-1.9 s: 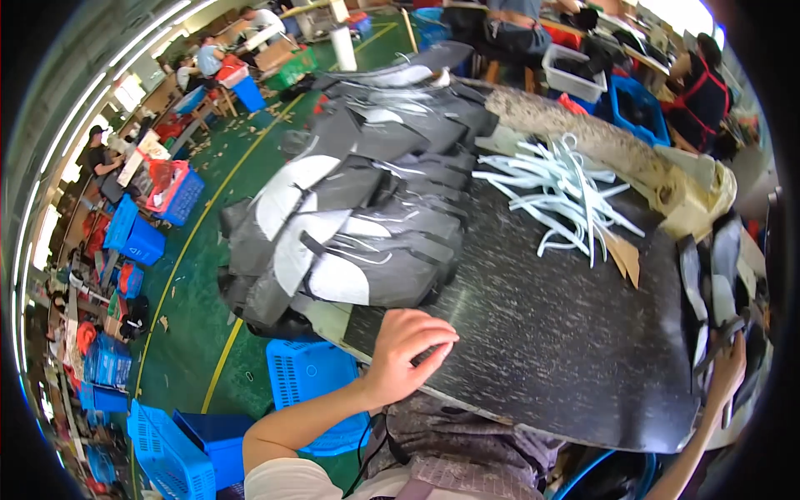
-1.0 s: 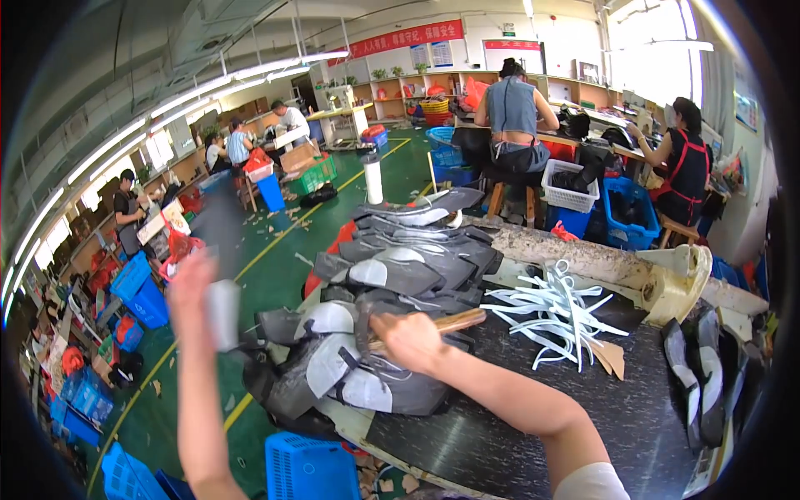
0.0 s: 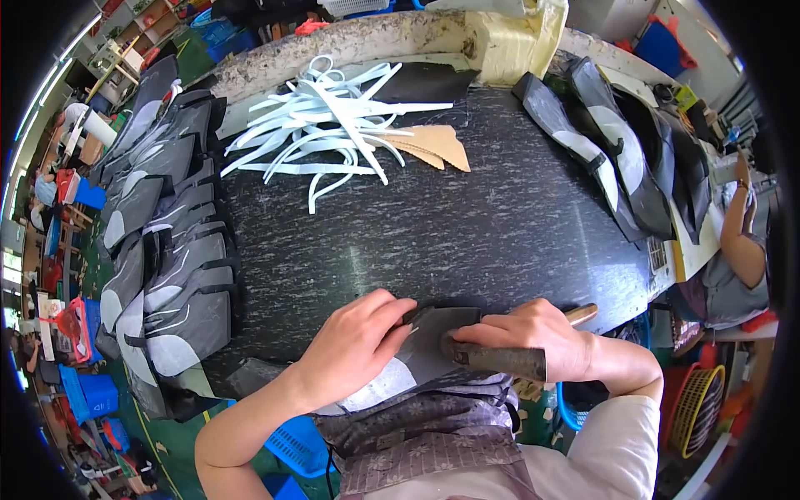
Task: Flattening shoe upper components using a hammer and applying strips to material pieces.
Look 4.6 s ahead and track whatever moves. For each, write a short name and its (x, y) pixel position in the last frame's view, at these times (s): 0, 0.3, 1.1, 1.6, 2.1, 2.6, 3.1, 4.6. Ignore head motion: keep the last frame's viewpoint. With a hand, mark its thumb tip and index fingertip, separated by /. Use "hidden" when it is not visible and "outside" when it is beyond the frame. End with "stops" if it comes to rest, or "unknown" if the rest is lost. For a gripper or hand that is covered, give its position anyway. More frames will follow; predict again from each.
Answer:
wooden-handled hammer: (512, 352) (511, 358) (492, 334) (477, 338) (456, 358) (531, 305) (523, 329) (466, 375)
black and gray shoe upper: (375, 372) (380, 374) (365, 381) (371, 381) (370, 389) (392, 375) (410, 371) (386, 385)
left hand: (405, 330)/(414, 310) (409, 333)/(417, 319) (403, 363)/(413, 333) (380, 356)/(383, 339) (368, 364)/(372, 354) (395, 357)/(394, 348) (425, 348)/(435, 319) (379, 374)/(379, 349)
right hand: (483, 362)/(459, 338) (480, 364)/(463, 335) (458, 330)/(447, 309) (448, 335)/(441, 320) (427, 364)/(403, 329) (483, 317)/(473, 284) (486, 338)/(470, 309) (443, 366)/(422, 344)

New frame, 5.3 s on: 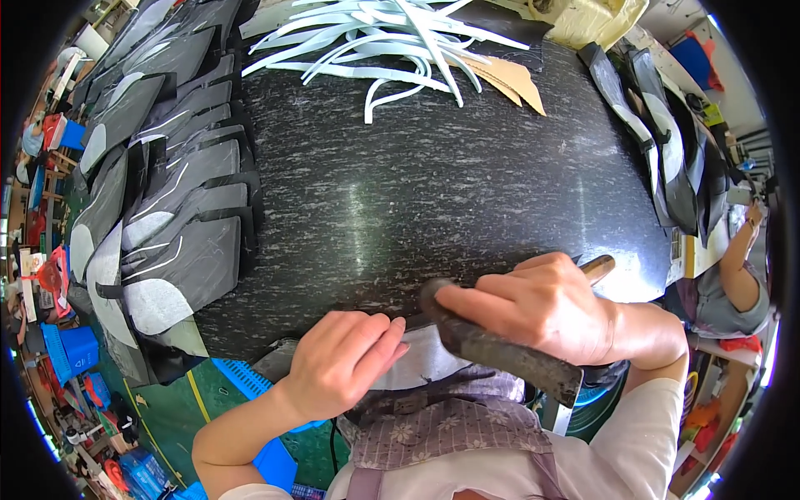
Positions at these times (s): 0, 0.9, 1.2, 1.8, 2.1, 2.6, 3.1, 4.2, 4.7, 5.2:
wooden-handled hammer: (512, 340) (482, 340) (497, 349) (493, 351) (493, 353) (460, 340) (445, 351) (397, 355) (426, 339) (671, 153)
black and gray shoe upper: (422, 352) (402, 361) (414, 352) (410, 352) (409, 351) (403, 358) (396, 364) (388, 367) (387, 366) (654, 107)
left hand: (395, 350)/(400, 327) (362, 356)/(367, 340) (366, 340)/(355, 331) (393, 330)/(374, 327) (356, 338)/(339, 337) (363, 347)/(367, 331) (345, 350)/(345, 336) (313, 358)/(310, 337) (311, 358)/(311, 341) (289, 316)/(286, 310)
right hand: (471, 328)/(476, 311) (436, 334)/(448, 323) (464, 335)/(465, 326) (471, 348)/(435, 316) (470, 354)/(434, 314) (431, 329)/(432, 316) (411, 340)/(412, 330) (363, 341)/(362, 333) (404, 335)/(394, 301) (657, 154)/(674, 143)

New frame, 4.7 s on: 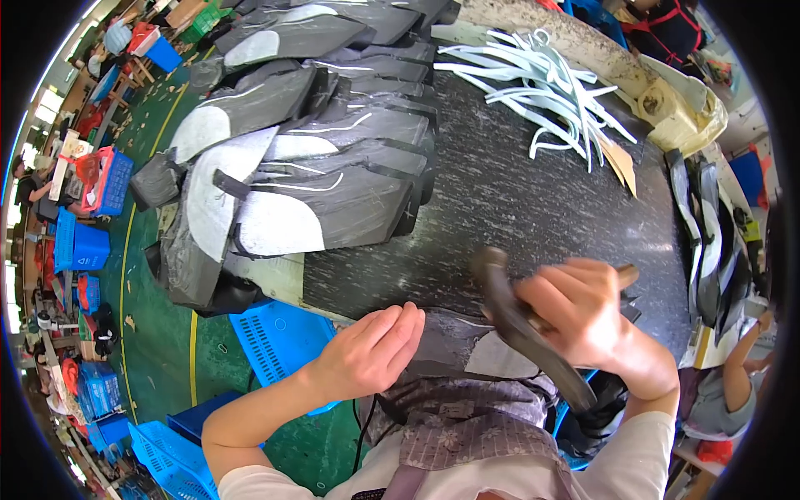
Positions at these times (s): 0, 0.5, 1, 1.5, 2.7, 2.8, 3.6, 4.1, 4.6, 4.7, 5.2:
wooden-handled hammer: (535, 335) (708, 255) (648, 215) (287, 46) (669, 281) (665, 331) (623, 353) (633, 323) (622, 329) (627, 326) (614, 333)
black and gray shoe upper: (502, 350) (704, 211) (709, 237) stops
black and gray shoe upper: (215, 125) (215, 125) (218, 135) (220, 132) (509, 321) (514, 325) (523, 327) (519, 327) (498, 329) (513, 330) (513, 335)
left hand: (401, 337)/(413, 319) (412, 289)/(416, 282) (259, 111)/(248, 95) (283, 106)/(283, 95) (550, 310)/(592, 272) (543, 303)/(581, 260) (554, 295)/(569, 283) (550, 308)/(568, 294) (545, 324)/(556, 304) (537, 317)/(549, 297) (525, 317)/(533, 301)
right hand: (513, 331)/(524, 297) (697, 253)/(712, 247) (642, 212)/(651, 208) (289, 79)/(290, 64) (640, 270)/(646, 231) (640, 325)/(640, 290) (602, 351)/(601, 317) (611, 316)/(610, 281) (602, 319)/(597, 283) (602, 318)/(597, 283) (588, 322)/(589, 296)

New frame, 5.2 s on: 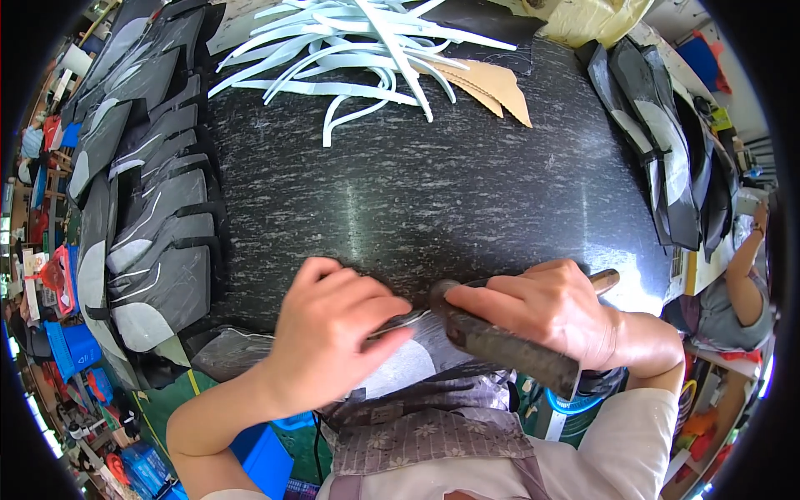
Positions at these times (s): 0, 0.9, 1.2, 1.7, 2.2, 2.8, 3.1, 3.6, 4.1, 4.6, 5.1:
wooden-handled hammer: (518, 340) (555, 306) (547, 334) (519, 354) (505, 347) (467, 364) (430, 377) (412, 378) (380, 371) (362, 388) (332, 381)
black and gray shoe upper: (381, 360) (394, 358) (436, 344) (419, 355) (401, 362) (373, 374) (357, 387) (346, 389) (351, 393) (328, 403) (320, 407)
left hand: (392, 337)/(395, 317) (402, 331)/(407, 317) (409, 335)/(417, 311) (402, 341)/(420, 318) (376, 343)/(386, 327) (357, 354)/(362, 338) (352, 360)/(359, 345) (320, 371)/(325, 354) (296, 377)/(304, 358) (289, 369)/(279, 350) (286, 370)/(274, 351)
right hand: (475, 330)/(465, 300) (488, 313)/(475, 278) (508, 325)/(487, 284) (489, 332)/(475, 295) (462, 336)/(441, 303) (420, 350)/(418, 328) (404, 351)/(404, 339) (378, 358)/(374, 345) (339, 363)/(348, 349) (330, 372)/(323, 357) (306, 361)/(309, 348)

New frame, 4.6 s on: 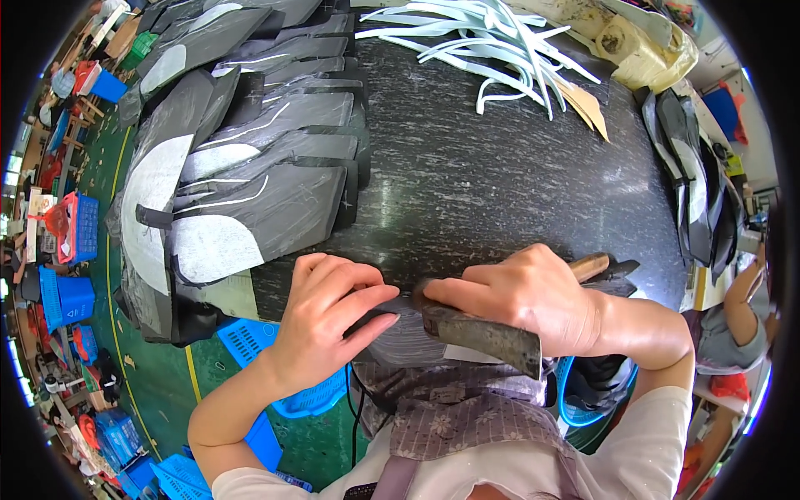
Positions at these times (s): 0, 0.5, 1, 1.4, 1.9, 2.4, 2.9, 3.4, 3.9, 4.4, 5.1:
wooden-handled hammer: (495, 327) (468, 319) (534, 325) (701, 210) (674, 200) (265, 70) (267, 80) (269, 89) (651, 289) (613, 330) (605, 317)
black and gray shoe upper: (468, 340) (463, 343) (481, 331) (691, 156) (702, 169) hidden hidden hidden (698, 189) stops
black and gray shoe upper with tab: (150, 215) (150, 215) (150, 215) (150, 215) (190, 193) (196, 150) (148, 183) (245, 472) (465, 307) (470, 329) (470, 329)
left hand: (386, 321)/(390, 294) (380, 323)/(382, 295) (380, 315)/(380, 302) (367, 274)/(361, 272) (190, 122)/(182, 120) (217, 89)/(214, 71) (149, 106)/(147, 98) (258, 413)/(252, 378) (524, 289)/(548, 260) (531, 286)/(538, 276) (513, 302)/(532, 279)
right hand: (458, 313)/(459, 295) (436, 300)/(449, 283) (533, 336)/(538, 296) (698, 215)/(714, 201) (682, 200)/(688, 182) (270, 80)/(235, 52) (233, 50)/(235, 51) (278, 91)/(252, 79) (617, 299)/(616, 264) (589, 324)/(581, 289) (587, 308)/(578, 272)

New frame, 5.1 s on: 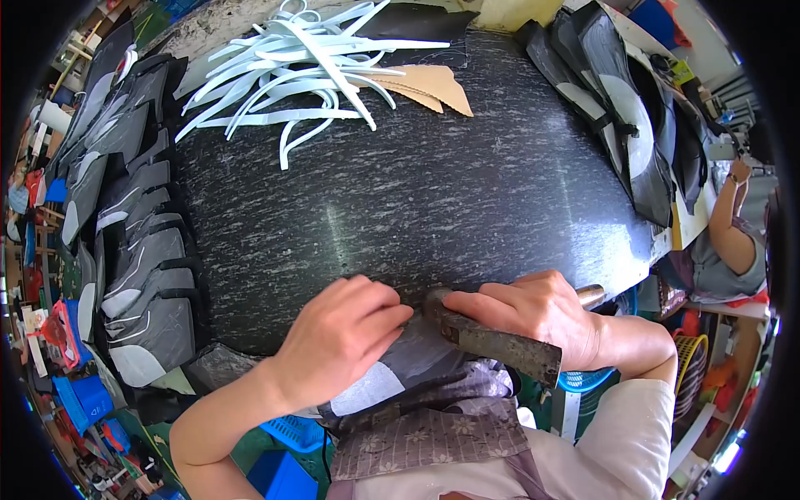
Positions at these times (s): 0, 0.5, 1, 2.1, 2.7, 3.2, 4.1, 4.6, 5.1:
wooden-handled hammer: (505, 339) (489, 336) (476, 341) (503, 322) (457, 337) (412, 350) (369, 370) (347, 355) (336, 357)
black and gray shoe upper with tab: (350, 379) (353, 380) (353, 379) (394, 351) (394, 355) (387, 366) (357, 377) (352, 374) (348, 373)
left hand: (391, 343)/(404, 315) (374, 351)/(389, 335) (362, 356)/(370, 344) (386, 340)/(389, 317) (362, 354)/(358, 332) (351, 361)/(339, 345) (297, 369)/(289, 343) (275, 370)/(272, 350) (274, 369)/(260, 348)
right hand: (481, 332)/(453, 298) (457, 328)/(434, 295) (435, 337)/(448, 320) (463, 310)/(456, 290) (425, 323)/(420, 310) (384, 340)/(385, 327) (343, 365)/(336, 352) (332, 352)/(309, 343) (321, 354)/(281, 339)

